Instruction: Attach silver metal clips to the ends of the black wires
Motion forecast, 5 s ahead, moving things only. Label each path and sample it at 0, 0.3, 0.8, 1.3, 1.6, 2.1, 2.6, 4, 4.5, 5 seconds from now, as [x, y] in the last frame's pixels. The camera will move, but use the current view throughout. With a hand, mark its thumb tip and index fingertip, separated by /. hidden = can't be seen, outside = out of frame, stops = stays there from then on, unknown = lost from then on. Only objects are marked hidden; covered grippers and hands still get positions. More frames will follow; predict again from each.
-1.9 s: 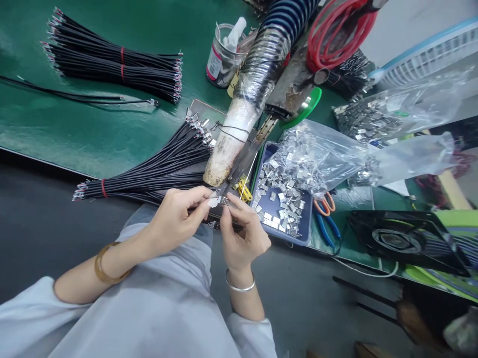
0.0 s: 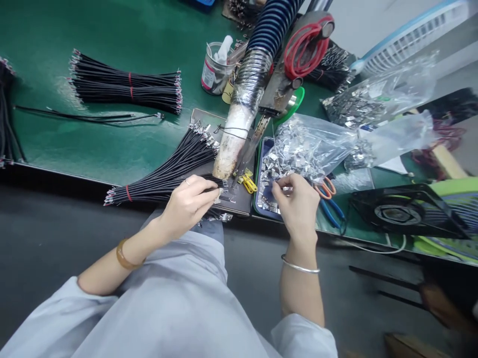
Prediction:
thin silver solder wire: [274, 139] [279, 177] [259, 164] [255, 165] [253, 166] stops
black wire: [209, 189] [212, 193] [207, 207] [206, 206] [206, 209] [211, 215] [205, 202] [211, 193] stops
silver metal clip: hidden [283, 196] [246, 198] [229, 198] [230, 199] [230, 200] [229, 201] [232, 192] stops
left hand: [215, 194]/[222, 196] [219, 198]/[227, 201] [226, 207]/[229, 211] [225, 205]/[225, 211] [223, 203]/[224, 214] [224, 208]/[226, 215] [229, 205]/[227, 211] [231, 194]/[230, 200] [229, 192]/[231, 200] [227, 195]/[233, 201]
right hand: [275, 183]/[279, 190] [279, 198]/[282, 209] [248, 204]/[246, 206] [232, 204]/[228, 205] [233, 205]/[229, 205] [232, 207]/[229, 211] [246, 210]/[242, 203] [233, 204]/[233, 208] stops

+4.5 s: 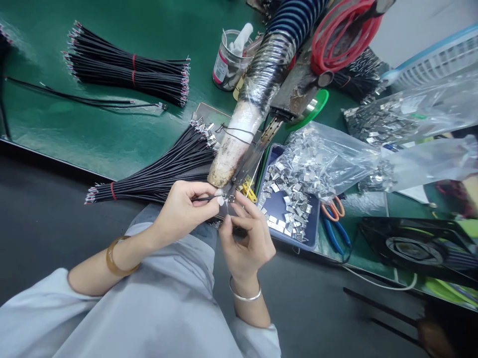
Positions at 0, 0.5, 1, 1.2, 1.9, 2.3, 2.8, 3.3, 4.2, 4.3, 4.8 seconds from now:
thin silver solder wire: [254, 174] [252, 178] [252, 180] [246, 184] [246, 177] [243, 171] [247, 173] [256, 166] [254, 170] stops
black wire: [200, 198] [201, 200] [203, 202] [203, 204] [197, 210] [199, 208] [197, 211] [199, 203] stops
silver metal clip: [226, 199] [225, 201] [224, 202] [225, 205] [223, 218] [224, 214] [221, 211] [224, 204] stops
left hand: [222, 201]/[223, 210] [219, 204]/[226, 212] [219, 205]/[227, 211] [219, 208]/[227, 215] [221, 215]/[215, 224] [228, 220]/[219, 224] [224, 215]/[215, 221] [220, 208]/[221, 214] [220, 204]/[221, 211] stops

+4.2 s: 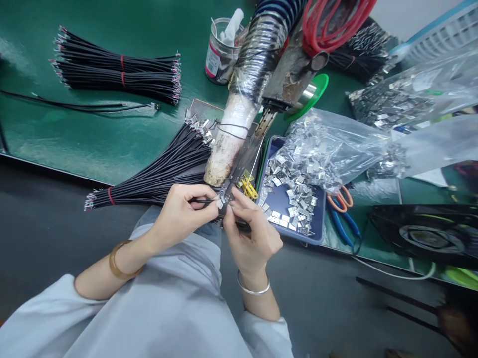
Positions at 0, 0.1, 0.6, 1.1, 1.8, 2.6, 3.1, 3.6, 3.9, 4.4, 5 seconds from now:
thin silver solder wire: [254, 164] [254, 164] [256, 165] [251, 166] [245, 166] [238, 169] [238, 169] [238, 169] [238, 169] hidden hidden
black wire: [199, 201] [199, 201] [199, 201] [197, 213] [199, 199] hidden hidden hidden hidden hidden hidden
black wire: hidden hidden hidden hidden hidden hidden hidden hidden [200, 185] [202, 229] [194, 208]
left hand: [217, 204]/[219, 210] [217, 204]/[218, 212] [216, 203]/[219, 211] [215, 212]/[218, 222] [217, 197]/[224, 207] unknown

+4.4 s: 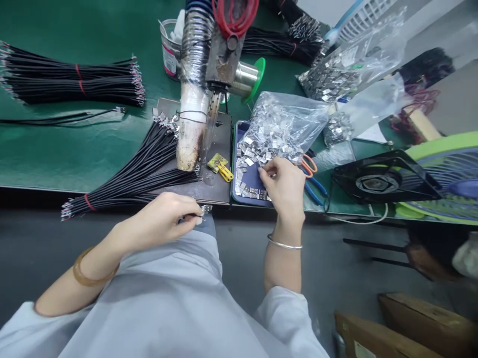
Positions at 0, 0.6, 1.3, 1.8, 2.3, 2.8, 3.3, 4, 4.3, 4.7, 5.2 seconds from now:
thin silver solder wire: hidden hidden [249, 147] [221, 159] [222, 159] [226, 172] [225, 169] [229, 161] [230, 162] [226, 163] [226, 164]
black wire: [187, 217] [174, 197] [177, 198] [180, 201] [187, 207] [178, 197] [178, 192] [180, 185] stops
silver metal clip: hidden hidden [260, 181] [202, 191] [203, 191] [201, 193] [200, 188] [200, 180] [200, 182] stops
left hand: [197, 214]/[199, 223] [197, 200]/[193, 202] [196, 198]/[196, 201] [200, 198]/[197, 206] [196, 201]/[196, 213] [201, 198]/[197, 202] [197, 192]/[197, 201] [196, 183]/[202, 190] [197, 188]/[204, 192] stops
right hand: [261, 170]/[264, 174] [254, 179]/[258, 182] [258, 181]/[265, 190] [206, 196]/[202, 199] [206, 199]/[202, 202] [211, 203]/[205, 201] [208, 205]/[204, 205] [208, 196]/[205, 201] [209, 196]/[208, 202] [207, 193]/[206, 199] [206, 193]/[205, 201]

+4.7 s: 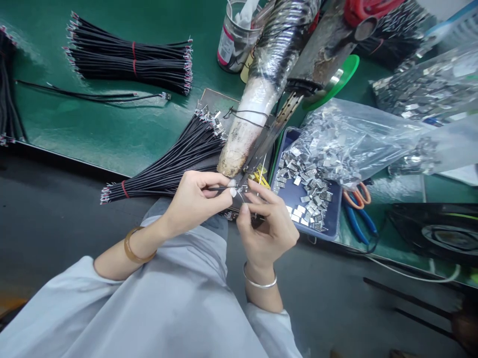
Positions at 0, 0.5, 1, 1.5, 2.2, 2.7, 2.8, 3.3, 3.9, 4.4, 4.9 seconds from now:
thin silver solder wire: [262, 169] [261, 170] [270, 167] [264, 168] [260, 183] [272, 171] [272, 171] [269, 169] [315, 183] [305, 156] [296, 135]
black wire: [215, 188] [215, 190] [221, 212] [211, 207] [211, 199] [213, 192] [214, 192] [214, 190] [209, 217] hidden hidden
silver metal clip: [238, 189] [238, 192] [242, 207] [234, 206] [238, 203] [237, 191] [238, 190] [237, 188] [230, 215] hidden hidden
black wire: hidden hidden hidden hidden hidden hidden hidden hidden hidden [211, 184] [207, 198]
left hand: [235, 194]/[241, 200] [233, 196]/[241, 201] [231, 208]/[235, 220] [229, 209]/[227, 217] [232, 204]/[226, 213] [231, 194]/[232, 202] [232, 193]/[233, 201] [232, 190]/[234, 200] [226, 215]/[226, 222] [222, 182]/[223, 188] [224, 199]/[226, 204]
right hand: [242, 202]/[241, 209] [241, 202]/[240, 211] [250, 201]/[248, 201] [240, 204]/[234, 205] [264, 210]/[259, 213] [238, 199]/[237, 205] [237, 197]/[239, 204] [238, 198]/[239, 206] [329, 211]/[334, 209] [293, 184]/[292, 187] [309, 190]/[304, 199]

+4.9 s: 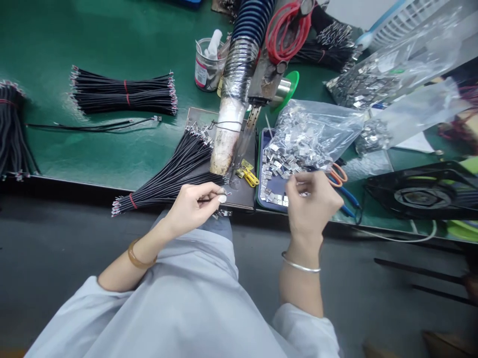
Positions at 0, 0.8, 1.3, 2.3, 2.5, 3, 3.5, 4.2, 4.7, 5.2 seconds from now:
thin silver solder wire: [270, 134] [250, 156] [248, 155] [250, 163] [252, 164] [246, 164] [249, 175] [256, 168] [255, 166] [253, 165]
black wire: [207, 198] [210, 198] [212, 202] [210, 196] [209, 196] [210, 200] [210, 194] [210, 188] stops
silver metal clip: [294, 176] [230, 193] [229, 193] [236, 195] [239, 193] [232, 196] [236, 196] [231, 185] stops
left hand: [222, 196]/[224, 201] [229, 199]/[227, 206] [226, 200]/[228, 206] [228, 200]/[228, 205] [228, 198]/[226, 204] [229, 203]/[226, 211] [225, 197]/[228, 201] [227, 189]/[230, 193] stops
right hand: [291, 177]/[288, 186] [232, 198]/[228, 200] [232, 199]/[229, 202] [246, 201]/[242, 203] [241, 202]/[242, 204] [238, 197]/[240, 202] [244, 203]/[244, 202] [234, 198]/[230, 205] [232, 199]/[229, 207] [234, 196]/[233, 199]

